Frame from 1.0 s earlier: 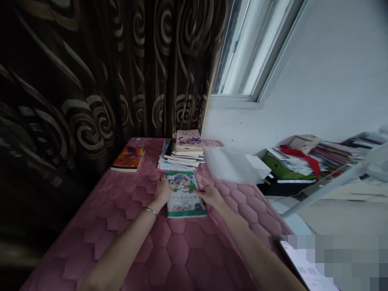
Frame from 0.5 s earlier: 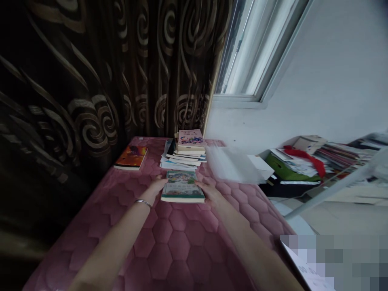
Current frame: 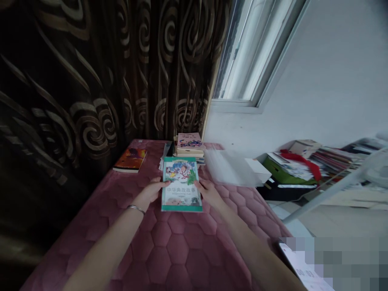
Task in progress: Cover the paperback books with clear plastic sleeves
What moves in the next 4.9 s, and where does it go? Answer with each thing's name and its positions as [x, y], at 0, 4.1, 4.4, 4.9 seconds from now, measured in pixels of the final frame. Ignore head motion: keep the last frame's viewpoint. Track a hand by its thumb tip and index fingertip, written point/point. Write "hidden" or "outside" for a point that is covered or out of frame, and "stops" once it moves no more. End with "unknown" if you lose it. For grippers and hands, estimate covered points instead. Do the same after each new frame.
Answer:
green illustrated paperback: [181, 184] [130, 159] stops
left hand: [173, 182]/[170, 178] [116, 172]/[117, 167] stops
right hand: [194, 181]/[194, 189] [141, 165]/[140, 169] stops

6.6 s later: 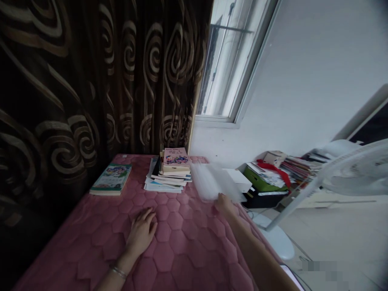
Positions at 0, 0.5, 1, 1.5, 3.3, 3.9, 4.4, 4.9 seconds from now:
clear plastic book sleeve: [212, 181] [214, 183] [221, 184] [163, 232] [181, 236] [169, 237] stops
pink cartoon paperback: [176, 157] [176, 157] [176, 157] [176, 157] [176, 157] [176, 157] [177, 164] [182, 174]
left hand: [154, 223]/[157, 215] [153, 223]/[156, 215] [154, 223]/[157, 215] [144, 217]/[148, 211] [184, 273]/[187, 247] [184, 280]/[187, 247] stops

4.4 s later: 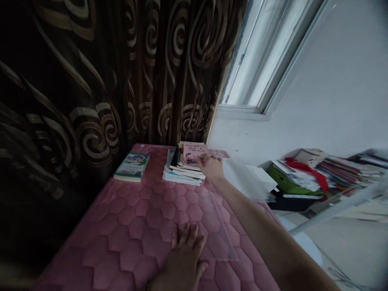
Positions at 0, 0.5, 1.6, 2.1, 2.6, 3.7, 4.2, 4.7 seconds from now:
pink cartoon paperback: [196, 154] [202, 165] hidden [209, 224] stops
left hand: [202, 264]/[206, 237] [204, 265]/[207, 237] [186, 244]/[187, 223] [187, 260]/[192, 231] [190, 259]/[193, 235] [191, 257]/[194, 233] stops
right hand: [198, 159]/[202, 158] [207, 170]/[209, 171] unknown

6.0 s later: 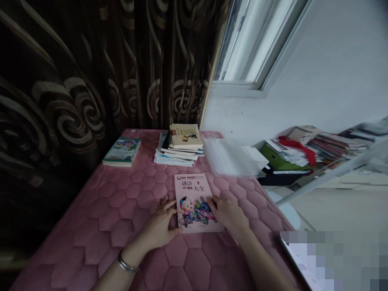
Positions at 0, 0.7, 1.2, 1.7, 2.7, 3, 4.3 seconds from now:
pink cartoon paperback: [197, 202] [197, 207] [186, 223] [180, 225] [178, 223] [176, 224] [181, 221]
left hand: [178, 232]/[180, 215] [179, 217]/[175, 196] [174, 210]/[182, 193] [171, 209]/[181, 193] [161, 200]/[167, 199] [158, 197]/[162, 202] unknown
right hand: [209, 199]/[211, 204] [210, 197]/[211, 204] [188, 239]/[182, 251] [176, 262]/[176, 266] [176, 242]/[174, 243] [178, 219]/[179, 225] [162, 210]/[162, 196]

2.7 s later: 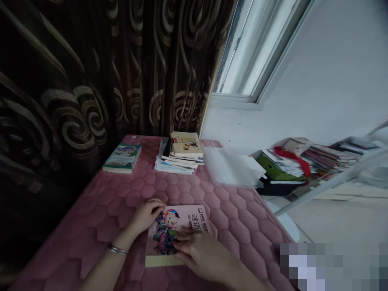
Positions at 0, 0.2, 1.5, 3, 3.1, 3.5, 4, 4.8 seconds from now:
right hand: [178, 254]/[175, 256] [180, 230]/[180, 236] [163, 219]/[163, 205] [175, 208]/[170, 202] [181, 204]/[176, 199] [199, 189]/[201, 185] [198, 190]/[202, 189] [197, 192]/[201, 189]

